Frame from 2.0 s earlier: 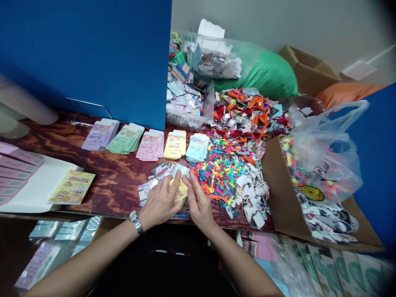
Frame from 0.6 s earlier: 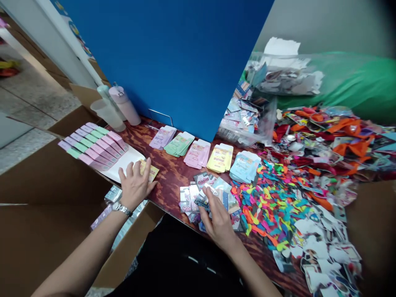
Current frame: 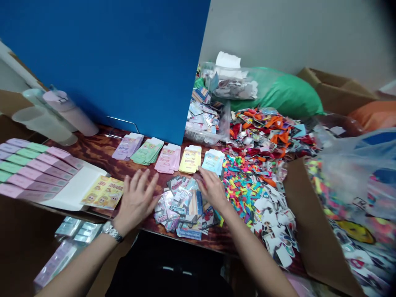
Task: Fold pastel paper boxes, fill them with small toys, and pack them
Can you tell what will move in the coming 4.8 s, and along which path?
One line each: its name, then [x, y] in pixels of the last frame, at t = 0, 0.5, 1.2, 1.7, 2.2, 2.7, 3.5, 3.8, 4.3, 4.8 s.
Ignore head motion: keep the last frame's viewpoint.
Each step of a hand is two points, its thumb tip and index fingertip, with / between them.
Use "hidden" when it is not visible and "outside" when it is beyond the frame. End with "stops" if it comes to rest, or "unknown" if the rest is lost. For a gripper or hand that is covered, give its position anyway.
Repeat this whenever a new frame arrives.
yellow paper box: [191, 159] [190, 158] [177, 175] [191, 189] [188, 190] [188, 192] [166, 186] [169, 187] [171, 189] [177, 192]
left hand: [158, 194]/[159, 175] [186, 201]/[188, 183] [190, 180]/[180, 169] [193, 197]/[191, 180] [193, 199]/[186, 173] [190, 196]/[184, 172] [177, 198]/[166, 173] [178, 200]/[169, 175] [179, 200]/[169, 178] [184, 200]/[176, 181]
right hand: [196, 180]/[195, 166] [192, 170]/[190, 169] [182, 211]/[173, 210] [200, 191]/[197, 180] [194, 190]/[191, 186] [190, 203]/[190, 185] [188, 194]/[192, 175] [188, 194]/[193, 175] [188, 190]/[189, 189] [201, 189]/[194, 183]

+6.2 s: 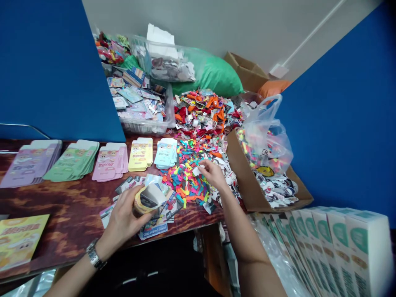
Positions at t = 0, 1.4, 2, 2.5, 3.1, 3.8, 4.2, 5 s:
yellow paper box: [147, 200] [154, 191] [157, 194] [153, 193] [150, 201] stops
small neon yellow toy: hidden hidden hidden [158, 194] hidden hidden [153, 199] [152, 200]
left hand: [153, 207]/[144, 186] [155, 200]/[151, 178] [157, 203]/[156, 180] [157, 203]/[147, 176] [152, 210]/[150, 190] [151, 209]/[149, 191] [152, 209]/[147, 190] [151, 209]/[144, 190]
right hand: [200, 167]/[199, 165] [162, 195]/[156, 191] [163, 188]/[162, 189] [164, 200]/[155, 190] [157, 203]/[149, 198] [156, 205]/[147, 195] [160, 202]/[149, 192] [157, 203]/[154, 182]

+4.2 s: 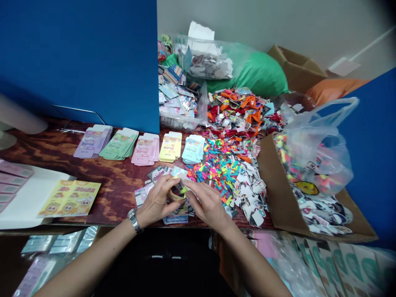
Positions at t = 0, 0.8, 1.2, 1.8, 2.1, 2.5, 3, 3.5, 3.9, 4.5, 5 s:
yellow paper box: [178, 191] [179, 189] [179, 189] [178, 189] [178, 188] [178, 188] [179, 189] [176, 190] [178, 188] [175, 175] [176, 175]
small neon yellow toy: [184, 190] [183, 190] [183, 192] [182, 192] [181, 192] [182, 192] [183, 191] [181, 193] [181, 190] [181, 177] [180, 177]
left hand: [179, 198]/[179, 180] [179, 198]/[178, 180] [178, 197]/[178, 181] [177, 197]/[176, 180] [177, 198]/[175, 180] [177, 198]/[177, 180] [178, 198]/[178, 180] [177, 200]/[174, 182] [177, 197]/[175, 179] [178, 187]/[167, 162] [180, 188]/[163, 156]
right hand: [189, 194]/[183, 182] [188, 194]/[190, 174] [188, 193]/[186, 177] [186, 194]/[183, 179] [186, 194]/[182, 178] [186, 194]/[183, 179] [187, 195]/[183, 179] [187, 197]/[182, 183] [185, 194]/[180, 175] [214, 135]/[213, 130] [217, 135]/[215, 134]

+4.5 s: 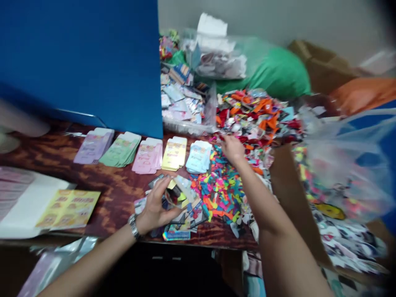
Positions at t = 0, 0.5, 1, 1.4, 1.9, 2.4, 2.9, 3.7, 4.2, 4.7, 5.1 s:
yellow paper box: [175, 196] [176, 194] [173, 194] [174, 194] [178, 189] [170, 202] [165, 214] [171, 219] [171, 222] [174, 215] [174, 215]
small red toy: hidden hidden hidden [217, 138] [215, 143] [177, 199] [172, 202] [173, 208] hidden hidden hidden
left hand: [178, 207]/[166, 183] [180, 209]/[162, 174] [178, 203]/[163, 174] [179, 202]/[164, 175] [182, 198]/[173, 173] [179, 207]/[172, 181] [178, 214]/[168, 186] [178, 219]/[176, 198] [178, 221]/[175, 202] [177, 217]/[169, 189] [178, 219]/[169, 189]
right hand: [220, 144]/[219, 138] [224, 143]/[222, 141] [227, 138]/[225, 136] [212, 142]/[217, 140] [216, 146]/[215, 139] [180, 197]/[172, 192] [181, 207]/[176, 201] [186, 218]/[176, 209] [184, 216]/[177, 212] [183, 216]/[173, 210] [185, 218]/[182, 201]

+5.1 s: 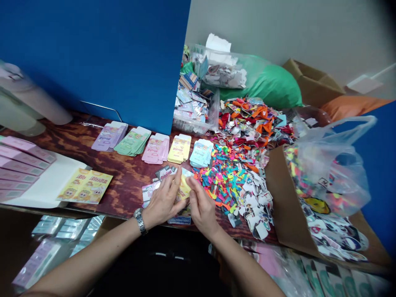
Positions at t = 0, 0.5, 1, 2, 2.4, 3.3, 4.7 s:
yellow paper box: [184, 186] [185, 185] [135, 185] [102, 191] stops
yellow paper box: [180, 148] [180, 148] [180, 148] [185, 142] [189, 140] [187, 178] [168, 172]
left hand: [185, 197]/[180, 168] [183, 196]/[182, 170] [140, 195]/[128, 169] [193, 150]/[181, 135] [191, 153]/[181, 130] [183, 190]/[188, 171] [179, 188]/[171, 157]
right hand: [192, 194]/[191, 177] [184, 196]/[190, 176] [166, 199]/[168, 177] [176, 203]/[174, 185] [187, 190]/[189, 172] [200, 176]/[195, 171] [181, 188]/[179, 172]

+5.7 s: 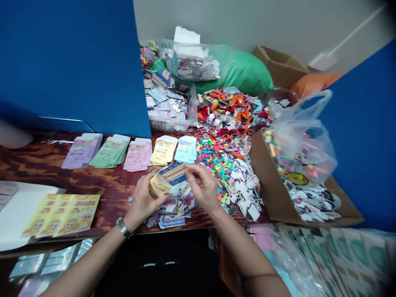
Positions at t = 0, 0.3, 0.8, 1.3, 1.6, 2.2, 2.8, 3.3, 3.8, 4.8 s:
yellow paper box: [159, 186] [167, 186] [175, 188] [177, 191] [179, 189] [185, 186] [182, 185] [182, 186] [185, 184] [180, 180]
blue striped card packet: [175, 173] [170, 182] [177, 184] [180, 187] [181, 185] hidden hidden hidden hidden hidden
small colorful toy: hidden hidden hidden hidden [224, 169] [191, 181] hidden hidden hidden hidden
left hand: [169, 192]/[158, 173] [173, 193]/[164, 174] [178, 198]/[171, 176] [181, 201]/[174, 179] [181, 199]/[175, 177] [183, 195]/[181, 175] [181, 194]/[178, 174] [182, 195]/[177, 174] [185, 194]/[179, 173] [184, 188]/[175, 171]
right hand: [189, 174]/[184, 167] [187, 183]/[182, 175] [239, 176]/[238, 173] [218, 170]/[218, 168] [223, 167]/[221, 169] [195, 184]/[192, 184] [190, 186]/[185, 185] [218, 134]/[216, 134] [214, 133]/[214, 131] [209, 134]/[208, 132]

